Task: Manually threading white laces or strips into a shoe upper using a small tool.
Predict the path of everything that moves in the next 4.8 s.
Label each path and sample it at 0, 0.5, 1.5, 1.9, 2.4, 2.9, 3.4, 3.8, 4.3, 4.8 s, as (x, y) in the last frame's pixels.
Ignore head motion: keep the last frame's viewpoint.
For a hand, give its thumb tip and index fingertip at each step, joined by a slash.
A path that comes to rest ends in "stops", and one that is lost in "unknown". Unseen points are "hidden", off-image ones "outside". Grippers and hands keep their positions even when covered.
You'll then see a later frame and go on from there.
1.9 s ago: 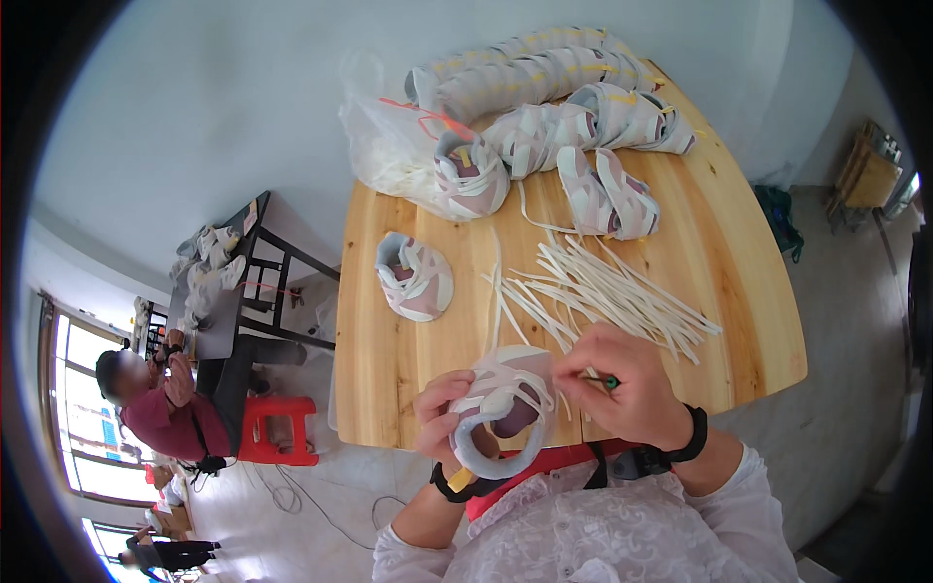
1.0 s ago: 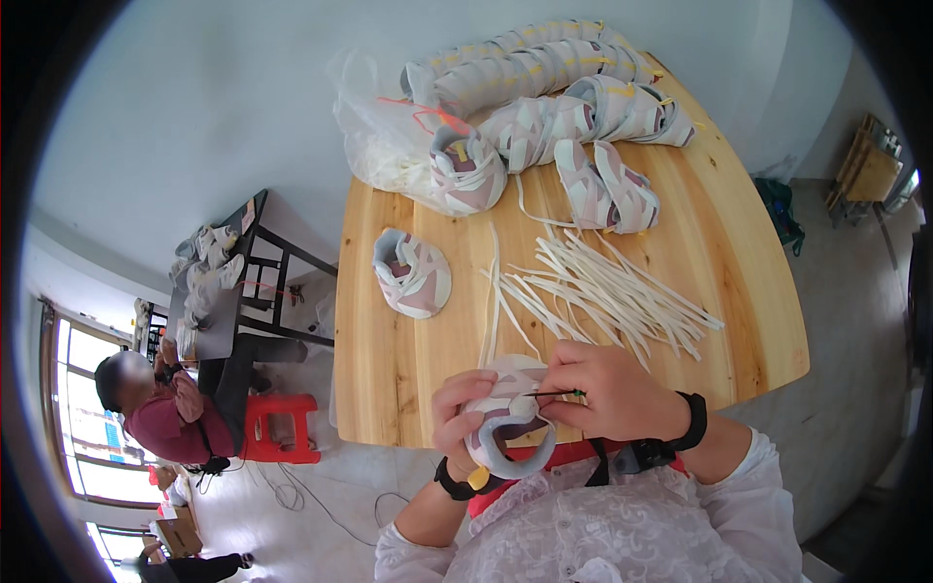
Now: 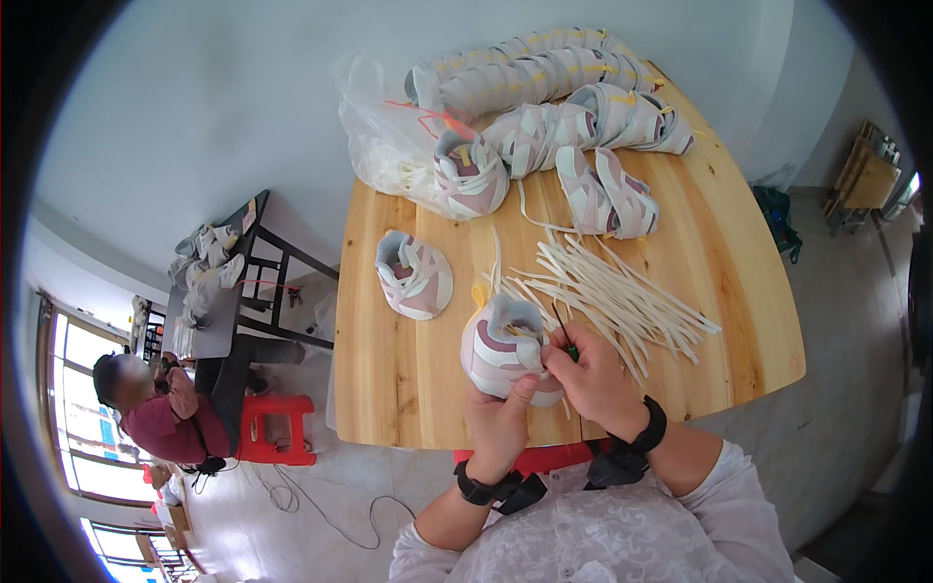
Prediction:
white and pink shoe upper: (509, 348) (511, 361) (565, 418) (560, 419) (564, 404) (572, 387) (578, 388) (564, 388) (561, 388) (559, 342)
small green-handled lacing tool: (566, 338) (585, 340) (566, 376) (559, 390) (584, 353) (590, 337) (568, 336) (573, 340) (552, 345) (610, 313)
left hand: (530, 377)/(519, 351) (532, 399)/(521, 371) (538, 394)/(545, 375) (536, 389)/(538, 380) (537, 380)/(538, 370) (548, 366)/(550, 361) (547, 364)/(545, 360) (538, 363)/(535, 359) (536, 365)/(531, 360) (504, 342)/(464, 295)
right hand: (542, 353)/(551, 357) (560, 343)/(568, 335) (566, 390)/(558, 378) (567, 393)/(565, 386) (564, 368)/(569, 350) (567, 366)/(567, 348) (568, 368)/(572, 346) (558, 366)/(564, 348) (557, 364)/(558, 347) (591, 311)/(590, 297)

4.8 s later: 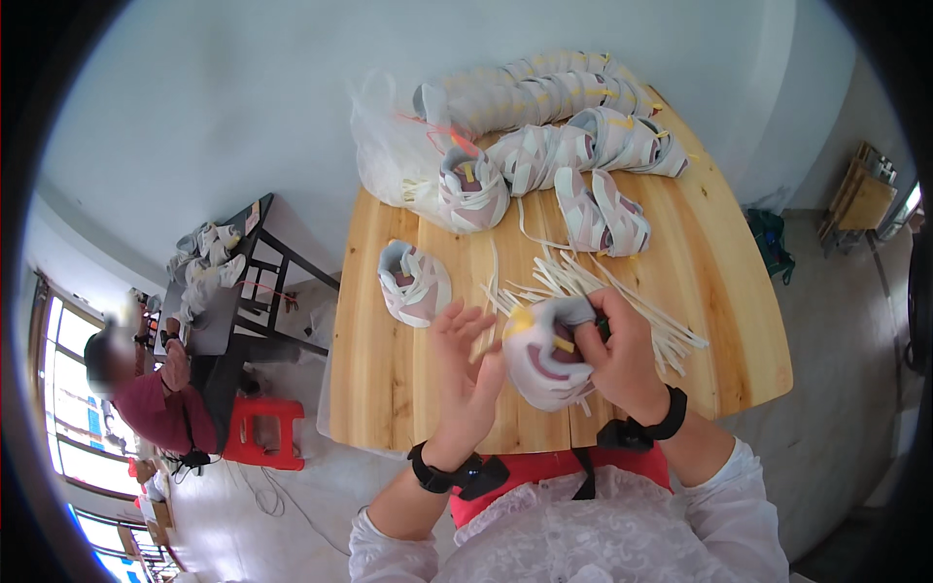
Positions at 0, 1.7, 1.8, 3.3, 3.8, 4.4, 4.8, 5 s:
white and pink shoe upper: (551, 351) (524, 376) (523, 375) (417, 264) (406, 269) stops
small green-handled lacing tool: (601, 325) (569, 335) (568, 334) hidden hidden hidden (613, 366) (626, 364)
bunch of white laces: (605, 299) (605, 299) (605, 299) (605, 299) (605, 299) (597, 315) (564, 314) (568, 319)
left hand: (499, 349)/(462, 303) (499, 376)/(509, 345) (501, 379)/(509, 347) (398, 270)/(380, 246) (431, 342)/(422, 314) (528, 399)/(523, 384) (538, 366)/(522, 335) (576, 371)/(562, 334)
right hand: (583, 323)/(583, 309) (542, 373)/(547, 335) (542, 370)/(546, 331) (403, 251)/(430, 234) (492, 225)/(494, 240) (659, 345)/(675, 320) (609, 372)/(623, 337) (619, 368)/(632, 338)

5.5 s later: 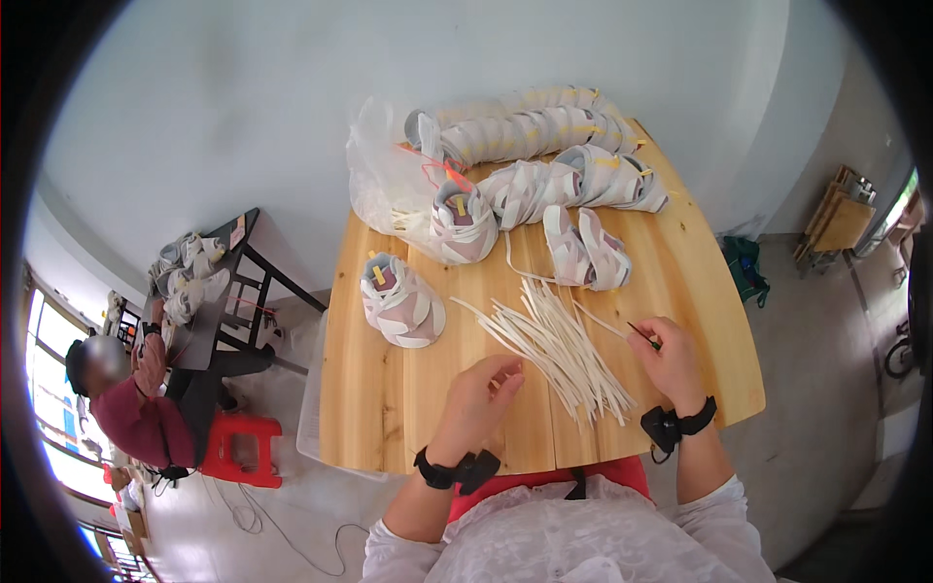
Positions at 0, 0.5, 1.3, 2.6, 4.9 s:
white and pink shoe upper: (566, 246) (566, 246) (566, 246) (566, 246) (536, 250)
small green-handled lacing tool: (646, 337) hidden hidden hidden (682, 332)
single white lace: (601, 322) (601, 322) (601, 322) (601, 322) (674, 339)
left hand: (522, 382)/(521, 363) (503, 388)/(505, 382) (492, 403)/(497, 396) (511, 416)/(518, 405) (516, 276)/(520, 249)
right hand: (636, 339)/(642, 331) (718, 361)/(705, 364) (578, 561)/(593, 543) (612, 527)/(612, 534) (672, 340)/(670, 337)

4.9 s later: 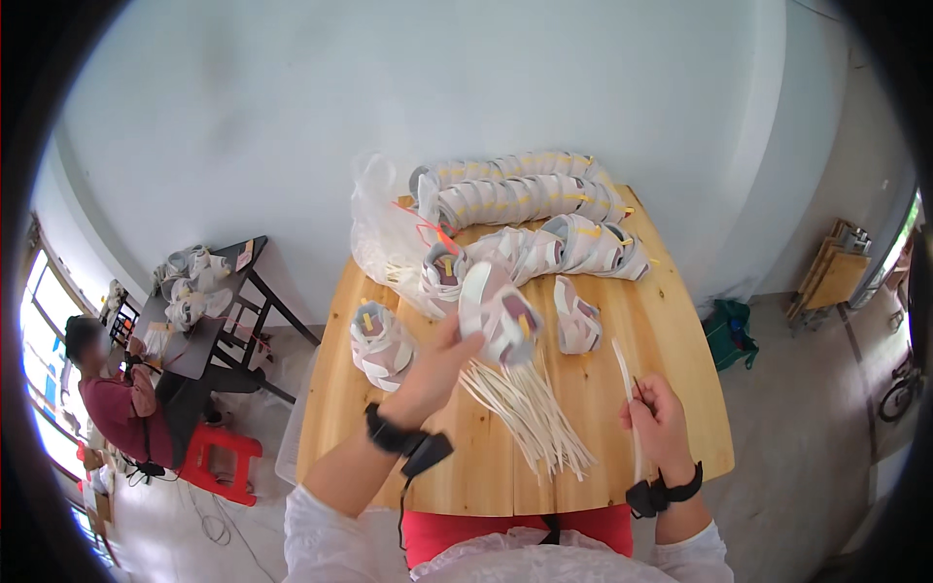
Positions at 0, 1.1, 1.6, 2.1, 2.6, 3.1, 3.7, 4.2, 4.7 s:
white and pink shoe upper: (497, 313) (516, 432) (516, 429) (509, 429) (519, 459) (531, 473) (483, 416) (495, 427) (503, 424)
small green-handled lacing tool: (641, 394) (567, 421) (559, 427) (551, 433) hidden hidden hidden (601, 405) (535, 455)
single white lace: (631, 401) (553, 418) (549, 416) (535, 421) (530, 452) (545, 478) (559, 455) (554, 430) (563, 423)
left hand: (481, 335)/(488, 310) (505, 454)/(507, 419) (495, 432)/(475, 412) (512, 452)/(500, 418) (484, 427)/(512, 418) (525, 503)/(539, 451) (488, 436)/(491, 420) (501, 450)/(497, 423) (508, 448)/(510, 432)
right hand: (631, 401)/(629, 398) (540, 429)/(551, 413) (551, 432)/(560, 419) (543, 437)/(552, 424) (554, 432)/(542, 421) (558, 446)/(539, 448) (588, 417)/(585, 406) (584, 395)/(577, 407) (522, 454)/(528, 439)

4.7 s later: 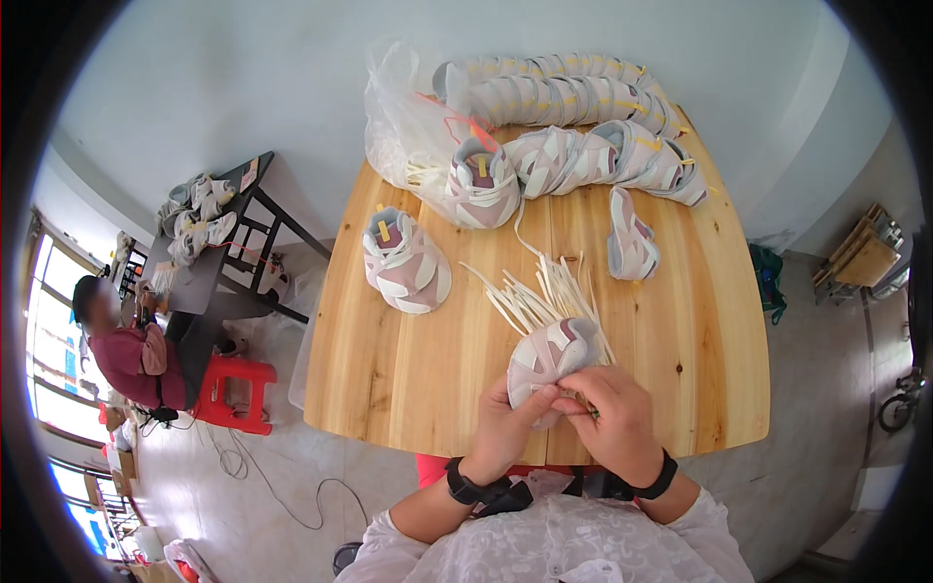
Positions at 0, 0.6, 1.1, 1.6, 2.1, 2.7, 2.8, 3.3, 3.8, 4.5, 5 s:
white and pink shoe upper: (551, 366) (552, 369) (552, 371) (552, 373) (545, 373) (544, 374) (547, 373) (543, 375) (537, 372) (537, 352) (533, 357)
small green-handled lacing tool: (580, 402) (579, 395) (585, 382) (578, 383) (556, 389) (552, 390) (560, 393) (557, 394) (554, 394) (557, 379) (559, 368)
single white lace: (614, 366) (627, 356) (633, 357) (636, 358) (632, 361) (634, 359) (636, 359) (646, 380) (638, 385) (642, 398) (531, 428)
left hand: (549, 389)/(551, 370) (548, 393)/(549, 364) (544, 387)/(543, 361) (548, 391)/(549, 368) (537, 386)/(538, 367) (538, 390)/(535, 372) (539, 391)/(537, 379) (542, 389)/(546, 376) (526, 379)/(526, 355) (531, 362)/(533, 355) (524, 359)/(524, 339)
right hand: (565, 398)/(575, 383) (564, 397)/(574, 386) (574, 390)/(577, 384) (561, 393)/(570, 384) (568, 400)/(574, 398) (563, 400)/(566, 399) (562, 397)/(570, 396) (560, 400)/(563, 398) (568, 404)/(559, 390) (555, 383)/(563, 389) (564, 371)/(570, 375)

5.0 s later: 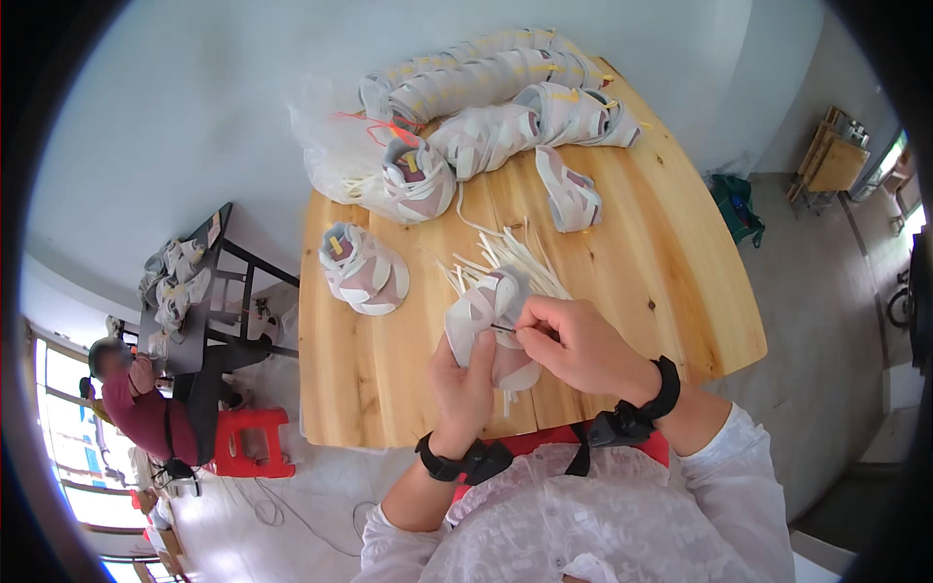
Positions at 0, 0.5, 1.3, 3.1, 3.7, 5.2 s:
white and pink shoe upper: (491, 326) (499, 331) (509, 325) (522, 355) stops
small green-handled lacing tool: (518, 331) (513, 338) (526, 332) (563, 331) (555, 333) (565, 329)
single white lace: (507, 396) (509, 398) hidden (537, 360) (538, 360) (524, 382)
left hand: (484, 331)/(481, 312) (492, 337)/(489, 318) (506, 327)/(503, 315) (512, 348)/(515, 324) (516, 350)/(523, 322) (505, 350)/(520, 331)
right hand: (522, 332)/(532, 336) (532, 352)/(538, 348) (541, 342)/(547, 336) (555, 339)/(558, 328) (534, 351)/(531, 335) (551, 335)/(544, 320)

